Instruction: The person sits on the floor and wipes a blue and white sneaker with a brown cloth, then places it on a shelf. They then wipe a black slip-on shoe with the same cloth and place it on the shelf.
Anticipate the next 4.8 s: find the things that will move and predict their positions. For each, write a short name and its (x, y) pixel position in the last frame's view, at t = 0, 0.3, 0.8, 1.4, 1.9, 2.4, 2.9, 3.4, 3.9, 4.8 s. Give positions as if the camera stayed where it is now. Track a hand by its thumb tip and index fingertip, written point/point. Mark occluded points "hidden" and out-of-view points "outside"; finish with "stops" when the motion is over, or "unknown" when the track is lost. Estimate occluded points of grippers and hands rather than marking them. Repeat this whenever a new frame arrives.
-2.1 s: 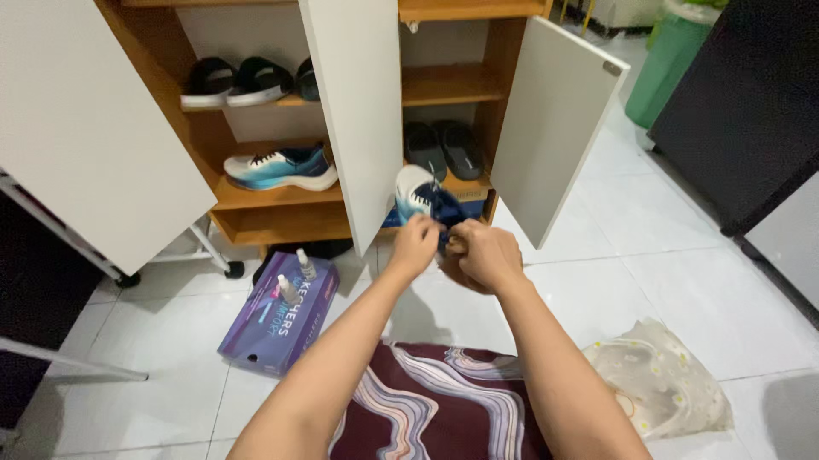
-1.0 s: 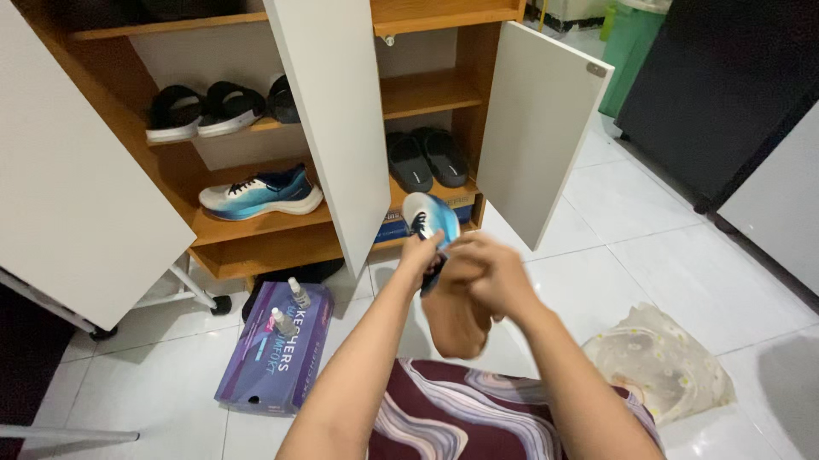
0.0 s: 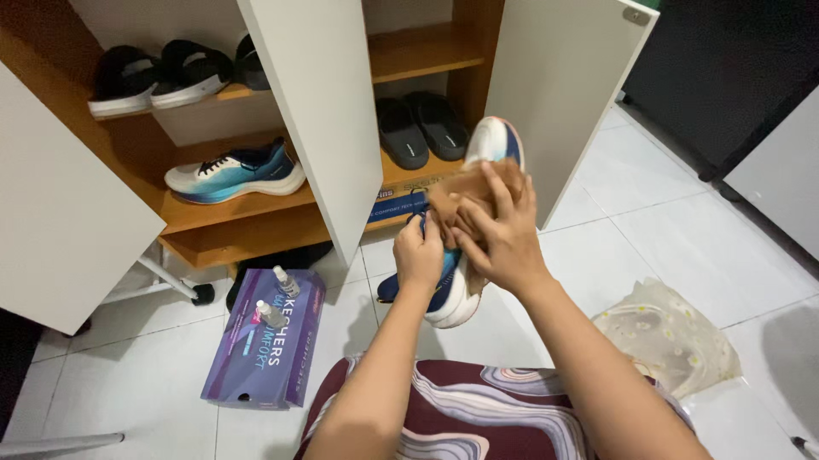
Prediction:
blue and white sneaker: (461, 230) (462, 228) (460, 261) (451, 232) (466, 255) (427, 214) (445, 222) (411, 205) (456, 235) (447, 238)
brown cloth: (471, 195) (466, 223) (502, 179) (441, 225) (543, 158) (454, 245) (496, 224) (449, 249) (466, 203) (463, 212)
left hand: (431, 214)/(433, 230) (430, 212)/(436, 223) (452, 231)/(450, 249) (415, 218)/(423, 233) (452, 235)/(445, 253) (395, 216)/(408, 226) (411, 212)/(423, 231) (388, 210)/(406, 228) (433, 214)/(434, 241) (424, 211)/(426, 239)
right hand: (460, 235)/(463, 203) (464, 248)/(452, 217) (511, 197)/(510, 181) (447, 260)/(438, 232) (545, 183)/(549, 150) (440, 278)/(422, 248) (516, 224)/(496, 192) (447, 291)/(434, 277) (480, 212)/(469, 188) (473, 220)/(469, 206)

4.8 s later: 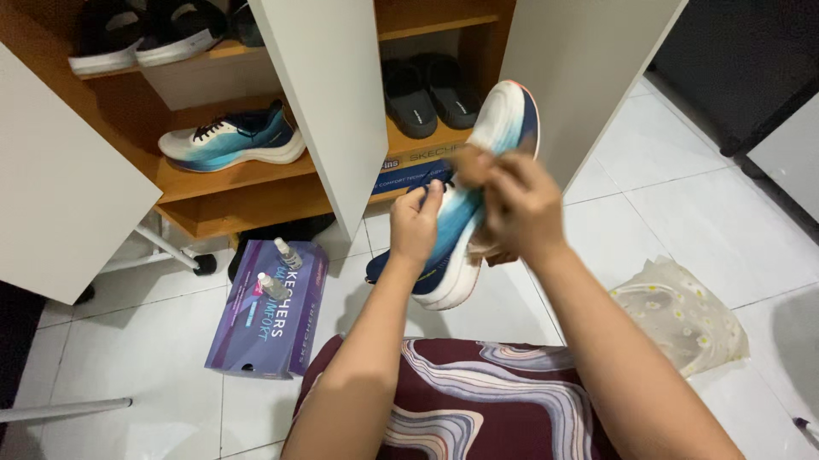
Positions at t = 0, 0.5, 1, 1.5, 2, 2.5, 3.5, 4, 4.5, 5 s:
blue and white sneaker: (463, 207) (449, 198) (441, 209) (452, 207) (447, 233) (494, 229) (459, 189) (488, 228) (441, 176) (468, 195)
brown cloth: (484, 179) (506, 204) (516, 192) (574, 207) (529, 264) (530, 261) (512, 212) (460, 165) (499, 186) (450, 145)
left hand: (440, 178)/(440, 208) (461, 232)/(455, 226) (449, 242)/(449, 239) (447, 240)/(446, 235) (479, 270)/(488, 270) (480, 248)/(481, 227) (417, 175)/(437, 195) (429, 186)/(463, 182) (390, 181)/(418, 177) (433, 180)/(451, 174)
right hand: (495, 187)/(492, 172) (511, 187)/(502, 175) (519, 186)/(503, 170) (580, 170)/(571, 159) (476, 228)/(488, 220) (505, 205)/(517, 204) (521, 155)/(516, 162) (449, 187)/(445, 169) (502, 192)/(496, 179) (463, 181)/(441, 158)

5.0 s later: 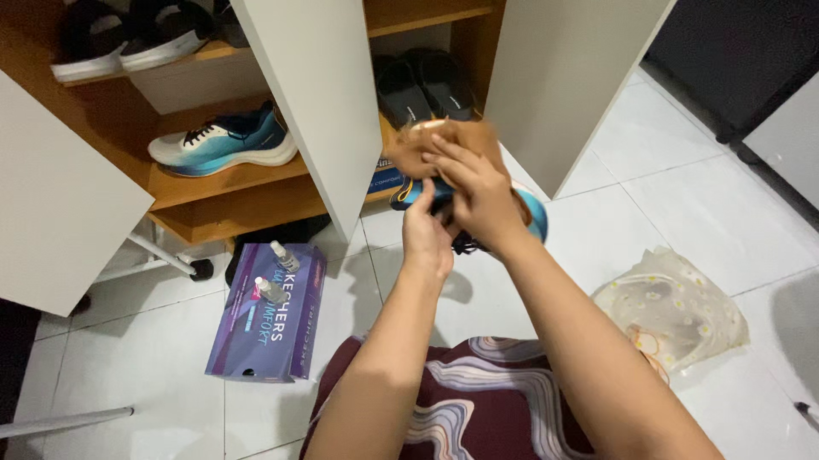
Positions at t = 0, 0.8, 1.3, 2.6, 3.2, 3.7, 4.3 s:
blue and white sneaker: (461, 194) (440, 185) (437, 170) (464, 189) (454, 176) (471, 162) (482, 180)
brown cloth: (442, 146) (452, 144) (538, 158) (506, 159) (533, 160) (590, 219) (585, 218)
left hand: (426, 180)/(444, 174) (397, 173)/(420, 173) (358, 179)/(388, 165) (404, 183)/(430, 177) (386, 188)/(416, 172) (377, 190)/(402, 166) (384, 195)/(403, 186)
right hand: (455, 181)/(433, 159) (469, 192)/(450, 161) (552, 180)/(535, 153) (515, 197)/(494, 165) (532, 201)/(510, 172) (604, 181)/(591, 167) (564, 169)/(580, 171)

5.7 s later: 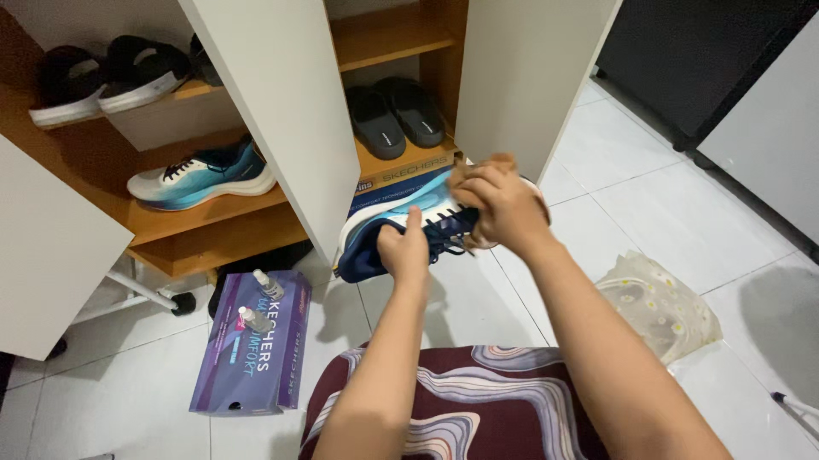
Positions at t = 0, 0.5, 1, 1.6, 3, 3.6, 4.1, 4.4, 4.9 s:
brown cloth: (486, 183) (477, 176) (524, 180) (517, 170) (503, 170) (518, 183) (513, 172) (507, 179) (488, 198)
left hand: (414, 206)/(409, 219) (409, 202)/(413, 206) (378, 211)/(383, 210) (408, 206)/(410, 207) (401, 200)/(399, 202) (409, 199)/(415, 202) (426, 200)/(426, 206) (408, 201)/(404, 198) (451, 209)/(439, 210)
right hand: (476, 209)/(460, 188) (477, 207)/(458, 175) (525, 195)/(518, 169) (504, 239)/(492, 185) (500, 192)/(486, 174) (458, 210)/(445, 197) (496, 197)/(479, 169) (502, 201)/(486, 188) (468, 216)/(442, 192)

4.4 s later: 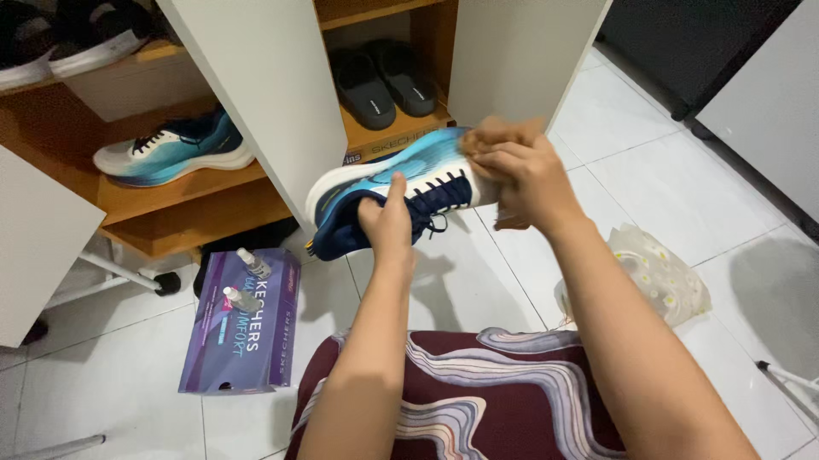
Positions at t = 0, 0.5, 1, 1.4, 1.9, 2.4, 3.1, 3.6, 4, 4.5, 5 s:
blue and white sneaker: (412, 185) (421, 184) (422, 177) (417, 183) (415, 165) (413, 171) (425, 175) (421, 184) (411, 181) (392, 176) (383, 191)
brown cloth: (503, 151) (483, 170) (532, 175) (506, 153) (542, 142) (493, 156) (519, 123) (509, 177) (477, 173) (470, 157) (455, 197)
left hand: (398, 175)/(394, 171) (444, 183)/(430, 184) (409, 171)/(404, 174) (399, 174)/(398, 170) (366, 178)/(380, 168) (381, 187)/(395, 175) (394, 183)/(407, 174) (430, 186)/(422, 183) (452, 208)/(436, 215) (415, 182)/(403, 189) (399, 189)/(384, 199)
right hand: (498, 174)/(481, 160) (462, 190)/(434, 164) (547, 150)/(527, 126) (490, 187)/(463, 154) (572, 156)/(554, 122) (458, 194)/(440, 163) (485, 155)/(472, 120) (528, 140)/(520, 127) (448, 159)/(442, 136) (461, 167)/(457, 137) (464, 213)/(449, 177)

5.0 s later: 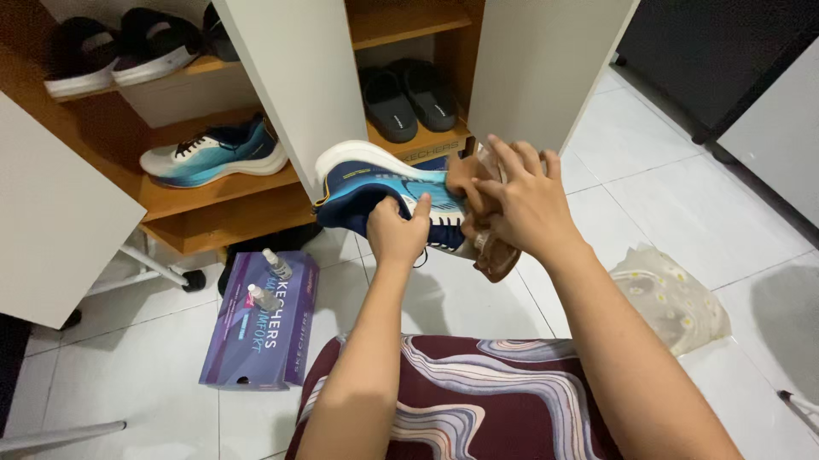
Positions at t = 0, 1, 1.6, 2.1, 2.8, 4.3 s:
blue and white sneaker: (413, 198) (432, 213) (454, 231) (417, 201) (441, 210) (417, 194)
brown cloth: (484, 207) (457, 186) (504, 170) (456, 197) (476, 144) (455, 167)
left hand: (428, 197)/(413, 206) (444, 216)/(427, 189) (460, 241)/(464, 199) (430, 210)/(414, 170) (448, 243)/(463, 203) (425, 212)/(413, 173)
right hand: (492, 223)/(479, 188) (465, 200)/(456, 182) (512, 155)/(519, 128) (470, 210)/(457, 200) (486, 165)/(471, 147) (472, 189)/(455, 169)

